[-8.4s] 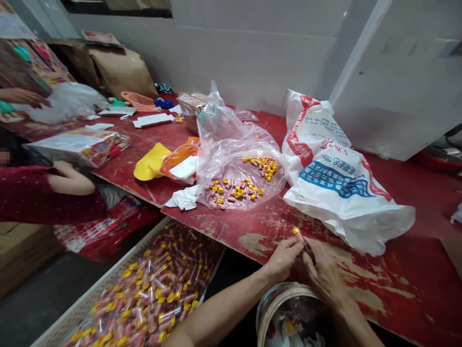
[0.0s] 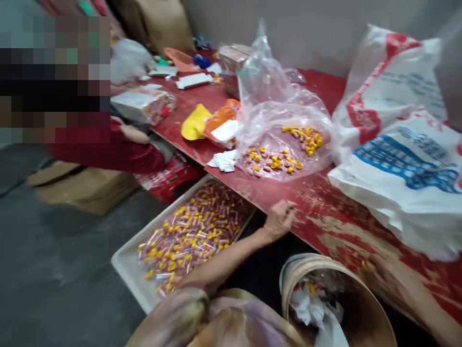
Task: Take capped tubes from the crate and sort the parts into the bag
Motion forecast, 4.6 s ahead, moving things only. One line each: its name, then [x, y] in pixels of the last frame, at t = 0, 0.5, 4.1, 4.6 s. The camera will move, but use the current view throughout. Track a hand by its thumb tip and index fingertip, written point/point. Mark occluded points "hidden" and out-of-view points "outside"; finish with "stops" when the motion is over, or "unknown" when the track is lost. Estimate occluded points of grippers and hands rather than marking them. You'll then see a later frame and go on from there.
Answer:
left hand: [291, 212]/[296, 207] [257, 218]/[259, 215] unknown

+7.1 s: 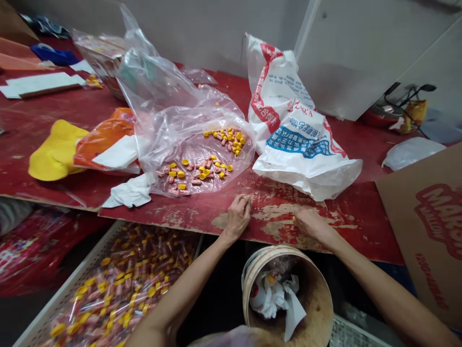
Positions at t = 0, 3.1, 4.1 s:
left hand: [248, 202]/[253, 198] [137, 294]/[146, 284] [232, 141]/[228, 138]
right hand: [299, 218]/[300, 223] [300, 216]/[299, 213] [298, 209]/[295, 208]

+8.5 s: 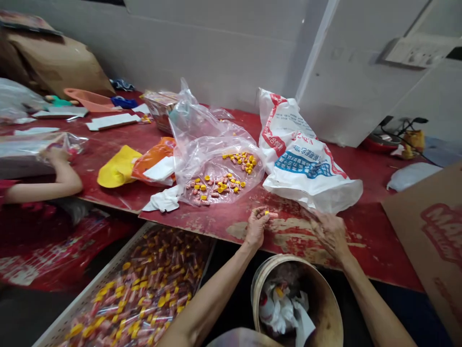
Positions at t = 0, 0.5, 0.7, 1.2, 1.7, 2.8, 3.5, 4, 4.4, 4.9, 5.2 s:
clear tube with yellow cap and pink insert: [271, 214] [286, 222] [287, 223] hidden hidden [243, 216] [192, 249] [204, 267] [216, 269] [232, 251] [267, 231]
left hand: [270, 214]/[264, 210] [284, 221]/[286, 220] [285, 225]/[289, 220] [263, 218]/[270, 214] [265, 219]/[271, 211] [250, 216]/[245, 212] [197, 244]/[194, 241] [205, 264]/[201, 260] [214, 267]/[211, 261] [231, 249]/[227, 242] [267, 232]/[260, 225]
right hand: [313, 221]/[309, 210] [292, 227]/[289, 224] [288, 225]/[288, 227] [299, 229]/[304, 231] [296, 224]/[302, 230] [284, 233]/[280, 233] [285, 235]/[284, 235] [281, 227]/[281, 226] [270, 236]/[270, 236] [295, 273]/[284, 263] [283, 244]/[276, 227]

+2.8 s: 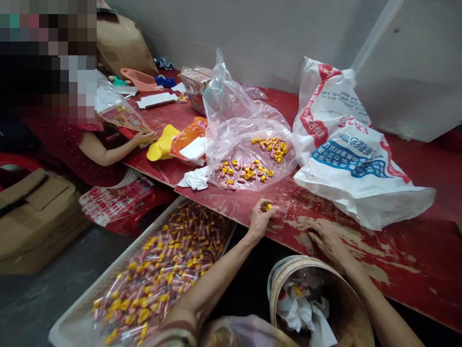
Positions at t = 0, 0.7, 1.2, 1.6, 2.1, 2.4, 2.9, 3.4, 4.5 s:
clear tube with yellow cap and pink insert: [269, 207] [217, 228] [226, 246] [237, 252] [255, 241] [298, 231] [322, 238] [338, 244] [274, 239]
left hand: [277, 209]/[271, 204] [222, 225]/[220, 221] [227, 244]/[224, 239] [236, 250]/[233, 243] [254, 239]/[250, 230] [298, 233]/[290, 222] [297, 241]/[300, 244] [312, 237]/[315, 231] [276, 234]/[275, 226]
right hand: [311, 233]/[306, 231] [313, 235]/[311, 234] [310, 227]/[310, 225] [302, 238]/[300, 236] [327, 285]/[313, 270] [316, 250]/[310, 229] [340, 243]/[346, 246] [340, 238]/[341, 243] [312, 296]/[301, 295]

